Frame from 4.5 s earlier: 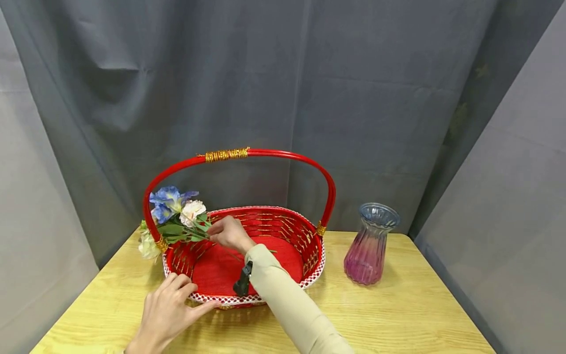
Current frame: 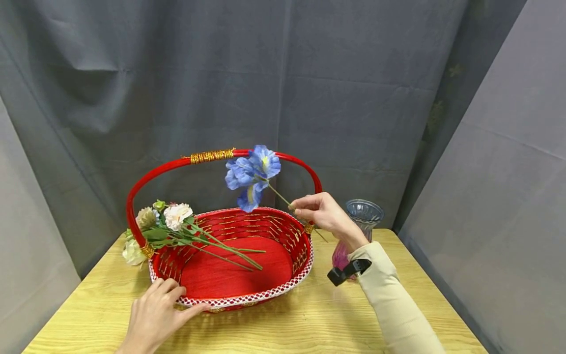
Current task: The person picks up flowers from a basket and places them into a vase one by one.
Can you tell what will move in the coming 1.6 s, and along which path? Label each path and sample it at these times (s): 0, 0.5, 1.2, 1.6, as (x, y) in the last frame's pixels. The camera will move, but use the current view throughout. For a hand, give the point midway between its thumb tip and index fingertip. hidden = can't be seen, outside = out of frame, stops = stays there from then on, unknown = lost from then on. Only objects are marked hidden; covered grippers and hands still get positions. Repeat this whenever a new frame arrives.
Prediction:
blue iris flower: (257, 177) (294, 159) (313, 134) (337, 122)
right hand: (301, 209) (323, 197) (339, 178) (355, 170)

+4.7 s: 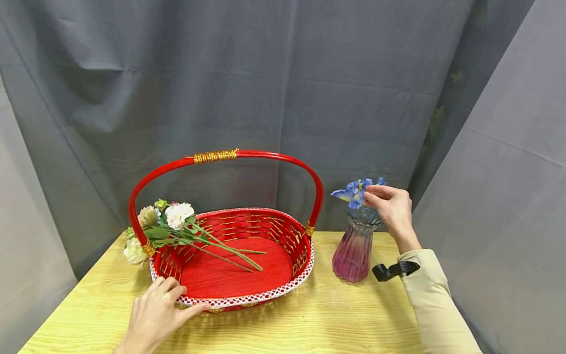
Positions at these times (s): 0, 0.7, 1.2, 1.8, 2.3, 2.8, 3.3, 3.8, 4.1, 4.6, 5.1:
pink flower stem with bud and leaves: (180, 226) (180, 226) (180, 226) (180, 226) (180, 226) (180, 226) (180, 226) (180, 226) (180, 226) (180, 225) (171, 213)
right hand: (371, 190) (337, 198) (314, 206) (291, 210) (279, 217) (264, 220) (245, 230) (236, 241) (229, 244) (230, 242) (234, 236)

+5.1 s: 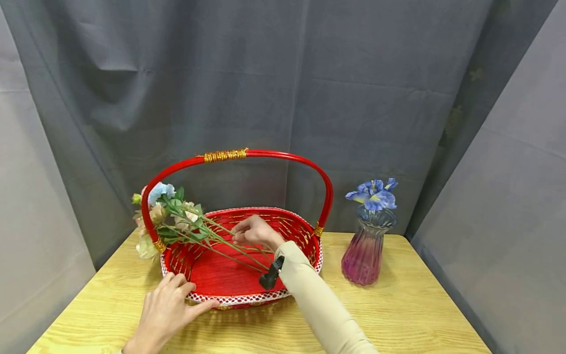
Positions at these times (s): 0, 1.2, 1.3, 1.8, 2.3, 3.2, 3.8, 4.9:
pink flower stem with bud and leaves: (181, 211) (200, 177) (202, 176) (212, 175) (242, 178) (271, 201) (300, 160) (309, 143)
right hand: (243, 235) (273, 212) (274, 210) (283, 204) (304, 210) (342, 223) (361, 210) (366, 198)

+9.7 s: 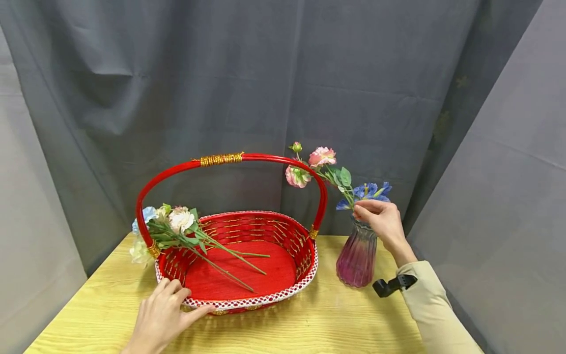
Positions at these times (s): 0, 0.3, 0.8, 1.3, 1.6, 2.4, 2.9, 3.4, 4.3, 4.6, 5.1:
light blue flower stem with leaves: (159, 228) (159, 228) (159, 228) (159, 228) (159, 228) (159, 228) (159, 228) (159, 228) (162, 230) (167, 226) (174, 226)
right hand: (361, 205) (347, 211) (324, 220) (300, 224) (288, 223) (253, 226) (224, 241) (208, 251) (213, 247) (216, 242) (224, 242)

